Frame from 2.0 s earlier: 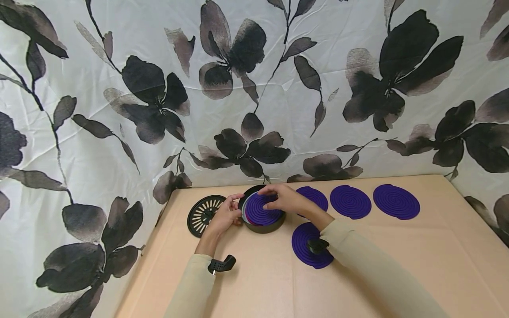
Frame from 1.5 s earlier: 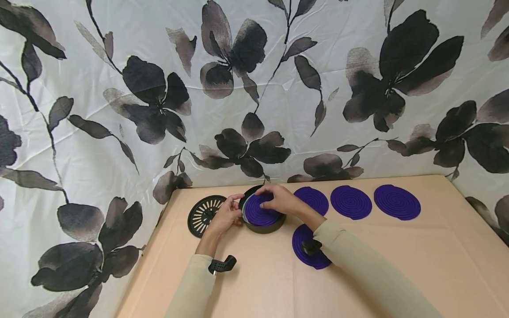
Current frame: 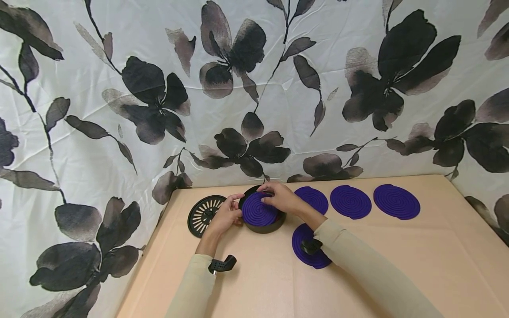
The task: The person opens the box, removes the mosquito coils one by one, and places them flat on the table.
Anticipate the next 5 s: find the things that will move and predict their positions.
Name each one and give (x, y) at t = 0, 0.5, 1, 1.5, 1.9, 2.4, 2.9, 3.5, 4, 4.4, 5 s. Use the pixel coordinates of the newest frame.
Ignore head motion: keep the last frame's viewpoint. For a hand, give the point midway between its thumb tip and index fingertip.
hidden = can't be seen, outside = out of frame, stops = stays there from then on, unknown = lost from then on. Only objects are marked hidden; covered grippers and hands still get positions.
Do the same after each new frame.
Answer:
purple mosquito coil: (260, 209) (260, 207) (262, 207) (265, 204) (272, 203) (286, 207) (302, 214) (323, 222) (335, 228) (344, 234) (356, 236)
right hand: (259, 196) (263, 196) (267, 203) (271, 196) (278, 194) (292, 198) (308, 206) (329, 212) (343, 218) (351, 222) (364, 225)

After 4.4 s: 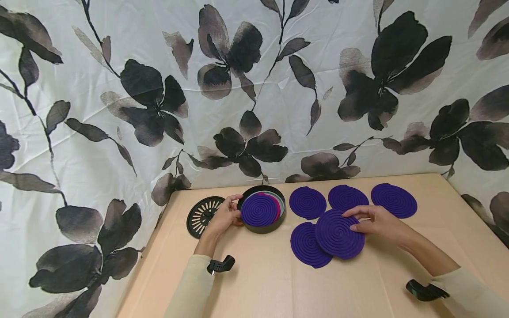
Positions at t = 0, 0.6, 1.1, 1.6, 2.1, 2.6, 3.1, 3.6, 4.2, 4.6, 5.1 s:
purple mosquito coil: (340, 234) (353, 237) (362, 235) (365, 237) (365, 238) (360, 240) stops
right hand: (348, 223) (361, 226) (368, 227) (371, 225) (372, 226) (369, 217) (350, 208) (336, 202) (323, 195) (310, 197) (292, 200)

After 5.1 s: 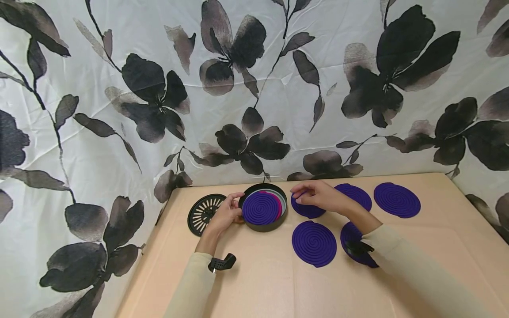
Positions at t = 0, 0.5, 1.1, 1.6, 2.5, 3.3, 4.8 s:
purple mosquito coil: (260, 208) (260, 208) (260, 208) (261, 207) (261, 206) (260, 204) (272, 197)
right hand: (295, 197) (281, 196) (271, 195) (264, 199) (263, 196) (266, 200) (281, 190)

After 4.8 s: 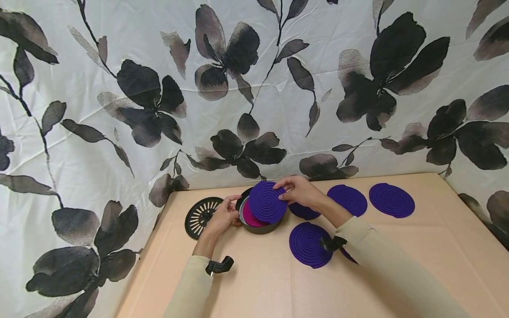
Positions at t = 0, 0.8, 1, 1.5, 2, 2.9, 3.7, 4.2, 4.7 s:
purple mosquito coil: (268, 202) (279, 204) (283, 206) (294, 208) (307, 208) (331, 210) (362, 213) (375, 216) (393, 219)
right hand: (276, 195) (288, 196) (291, 197) (303, 198) (316, 198) (342, 197) (373, 202) (389, 204) (406, 206)

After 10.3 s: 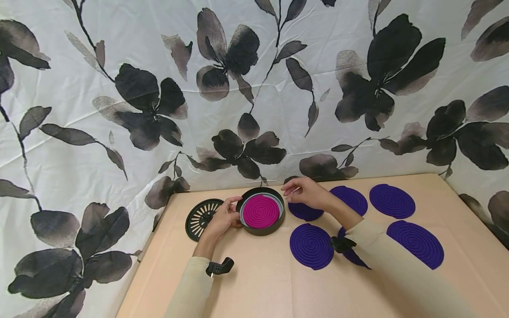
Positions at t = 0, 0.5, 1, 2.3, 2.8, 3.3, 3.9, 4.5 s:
right hand: (284, 195) (269, 199) (259, 202) (257, 201) (261, 203) (262, 206) (265, 203) (270, 196)

